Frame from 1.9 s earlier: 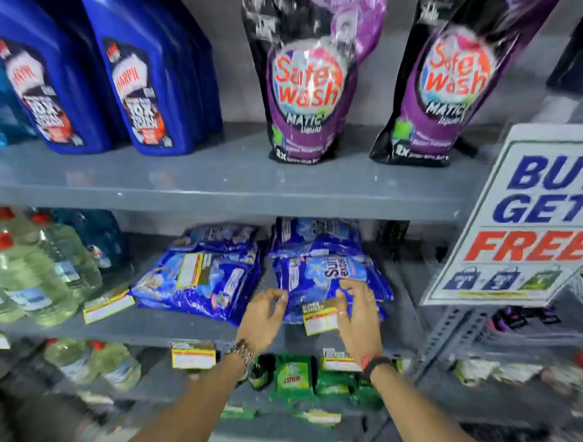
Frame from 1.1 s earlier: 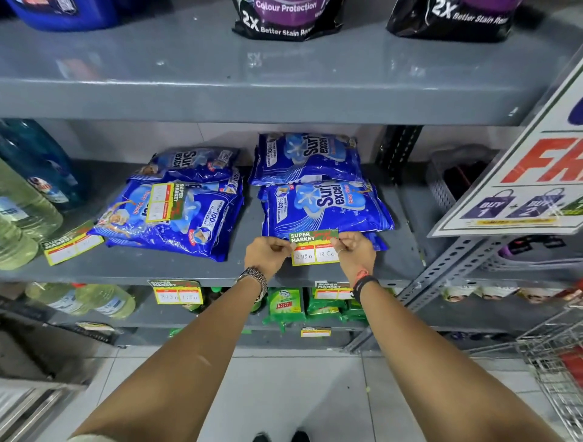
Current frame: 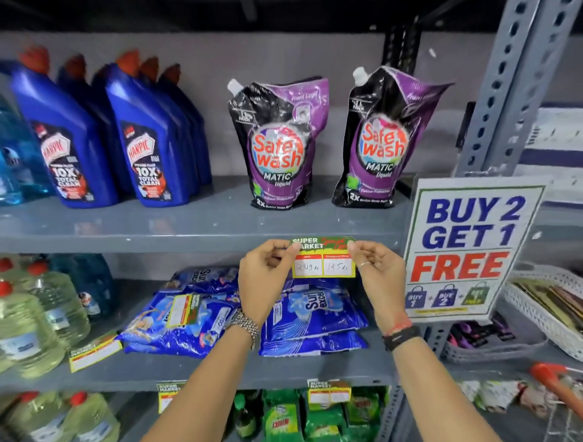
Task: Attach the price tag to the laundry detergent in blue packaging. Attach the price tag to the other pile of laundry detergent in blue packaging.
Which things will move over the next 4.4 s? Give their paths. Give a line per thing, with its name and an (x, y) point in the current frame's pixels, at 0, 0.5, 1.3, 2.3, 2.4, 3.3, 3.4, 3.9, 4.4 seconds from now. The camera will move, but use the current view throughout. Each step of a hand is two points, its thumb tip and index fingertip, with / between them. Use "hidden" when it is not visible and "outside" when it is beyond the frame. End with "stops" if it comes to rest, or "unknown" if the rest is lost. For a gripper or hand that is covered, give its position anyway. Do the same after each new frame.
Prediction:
yellow and green supermarket price tag: (323, 257) (325, 252) (325, 251) hidden hidden (298, 257) stops
yellow and green supermarket price tag: (184, 311) (184, 311) (184, 311) (184, 311) (184, 311) (162, 308) (159, 307) (144, 306) (82, 266)
left hand: (298, 243)/(296, 248) (305, 232)/(294, 244) (302, 234)/(296, 223) (121, 324)/(123, 319) (125, 323)/(126, 319) (127, 297)/(133, 296) (129, 297)/(135, 296) (114, 296)/(121, 288) (43, 249)/(44, 244)
right hand: (350, 243)/(352, 246) (349, 237)/(354, 242) (355, 233)/(351, 223) (187, 317)/(193, 328) (184, 315)/(190, 325) (168, 301)/(172, 296) (164, 298)/(166, 292) (146, 293)/(151, 287) (86, 249)/(82, 245)

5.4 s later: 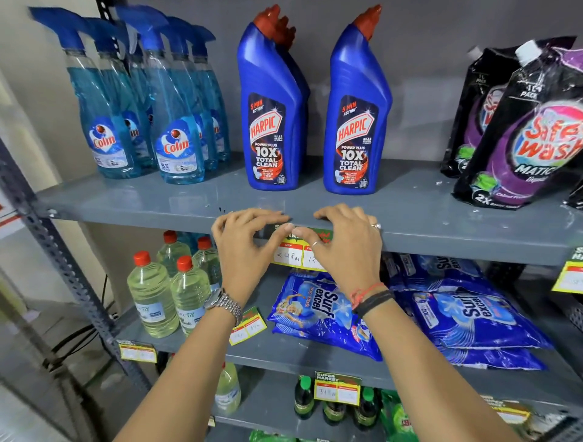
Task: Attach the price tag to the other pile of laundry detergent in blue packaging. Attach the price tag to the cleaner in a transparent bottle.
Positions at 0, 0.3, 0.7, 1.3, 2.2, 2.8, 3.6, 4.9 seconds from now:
yellow and green supermarket price tag: (247, 326) (247, 326) (247, 326) (247, 326) (233, 308) (249, 301) (115, 258) (90, 229)
left hand: (292, 222)/(288, 215) (290, 222)/(285, 207) (283, 224)/(282, 208) (212, 302)/(223, 302) (213, 331)/(211, 338) (234, 289)/(244, 290) (111, 242)/(109, 237) (95, 202)/(103, 200)
right hand: (296, 226)/(317, 216) (312, 225)/(311, 210) (335, 231)/(315, 207) (273, 314)/(265, 298) (247, 300)/(251, 297) (275, 293)/(282, 290) (146, 251)/(150, 248) (118, 205)/(137, 197)

